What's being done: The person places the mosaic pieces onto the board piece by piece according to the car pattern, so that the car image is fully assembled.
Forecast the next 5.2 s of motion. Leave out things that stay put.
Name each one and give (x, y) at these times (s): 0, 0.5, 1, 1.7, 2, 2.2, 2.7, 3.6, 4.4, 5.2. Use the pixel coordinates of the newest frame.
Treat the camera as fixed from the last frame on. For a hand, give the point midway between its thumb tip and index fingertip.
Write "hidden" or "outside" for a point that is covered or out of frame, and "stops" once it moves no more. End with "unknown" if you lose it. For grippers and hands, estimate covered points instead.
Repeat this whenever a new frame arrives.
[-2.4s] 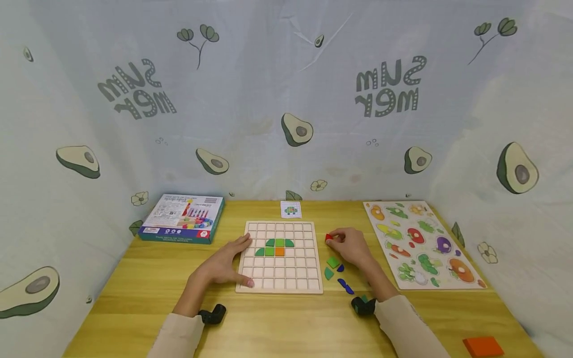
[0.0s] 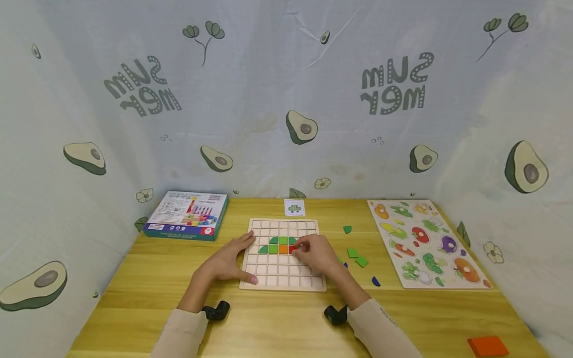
dark green quarter-circle piece: (347, 230) (347, 230) (348, 229) (348, 228) (346, 229) (343, 230) (342, 233) (325, 238) (307, 249) (302, 250)
right hand: (303, 252) (316, 244) (338, 236) (359, 231) (359, 232) (356, 234) (353, 235) (335, 243) (317, 253) (313, 252)

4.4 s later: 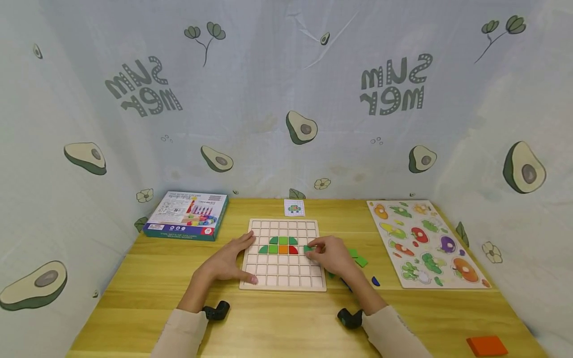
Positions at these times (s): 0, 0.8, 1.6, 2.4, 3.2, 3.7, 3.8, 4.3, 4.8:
dark green quarter-circle piece: (331, 275) (331, 275) (331, 275) (331, 271) (330, 264) (310, 258) (305, 258) (285, 258) (269, 259)
right hand: (317, 253) (313, 252) (330, 253) (342, 277) (341, 269) (321, 264) (317, 264) (297, 263) (280, 263)

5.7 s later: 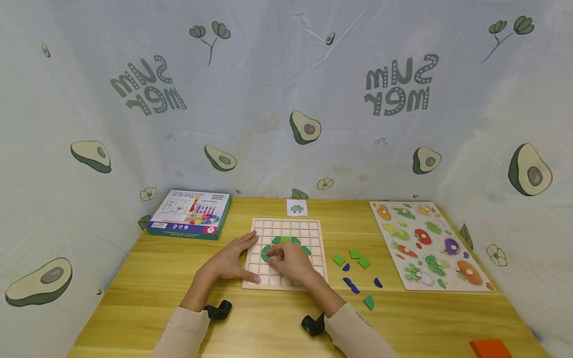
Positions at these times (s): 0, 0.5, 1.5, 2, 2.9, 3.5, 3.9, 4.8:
light green square piece: (339, 260) (339, 260) (339, 259) (339, 259) (336, 252) (319, 248) (300, 250) (276, 257)
right hand: (277, 260) (282, 256) (340, 254) (350, 262) (349, 256) (331, 252) (312, 254) (288, 261)

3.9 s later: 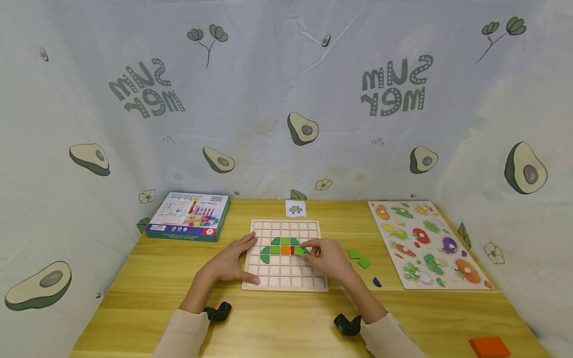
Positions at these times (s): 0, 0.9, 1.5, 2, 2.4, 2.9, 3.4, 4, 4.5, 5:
light green square piece: (299, 251) (275, 258) stops
light green square piece: (354, 255) (354, 255) (354, 255) (354, 255) (354, 255) (354, 255) (353, 253) (347, 250) (334, 248) (312, 249)
right hand: (311, 255) (287, 261) (285, 260) (302, 255) (334, 249) (359, 252) (365, 256) (359, 253) (345, 250) (323, 252)

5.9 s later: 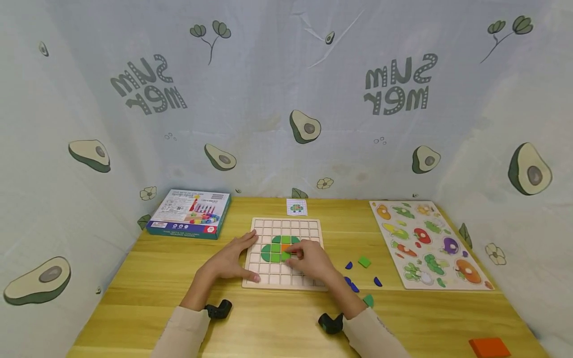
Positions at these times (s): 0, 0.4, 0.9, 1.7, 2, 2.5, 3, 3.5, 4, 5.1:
light green square piece: (364, 262) (364, 262) (364, 262) hidden hidden (365, 261) (363, 261) (357, 255) (340, 252) (300, 256)
right hand: (295, 259) (295, 259) (298, 259) (342, 251) (359, 254) (374, 264) (376, 265) (369, 257) (352, 256) (310, 260)

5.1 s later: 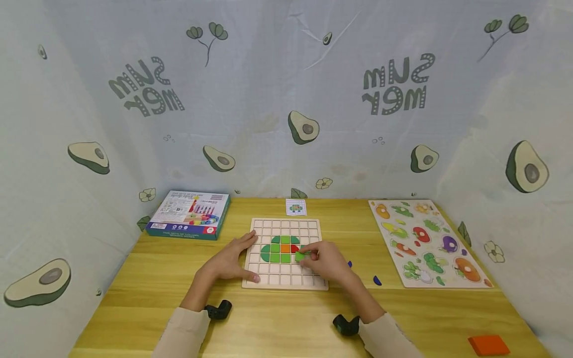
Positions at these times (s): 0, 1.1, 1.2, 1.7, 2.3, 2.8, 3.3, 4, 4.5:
dark green quarter-circle piece: (368, 301) (368, 301) (368, 301) (368, 301) (368, 301) (367, 299) (366, 288) (359, 278) (339, 261)
right hand: (309, 260) (310, 258) (311, 258) (338, 254) (361, 267) (377, 297) (374, 293) (370, 283) (351, 266)

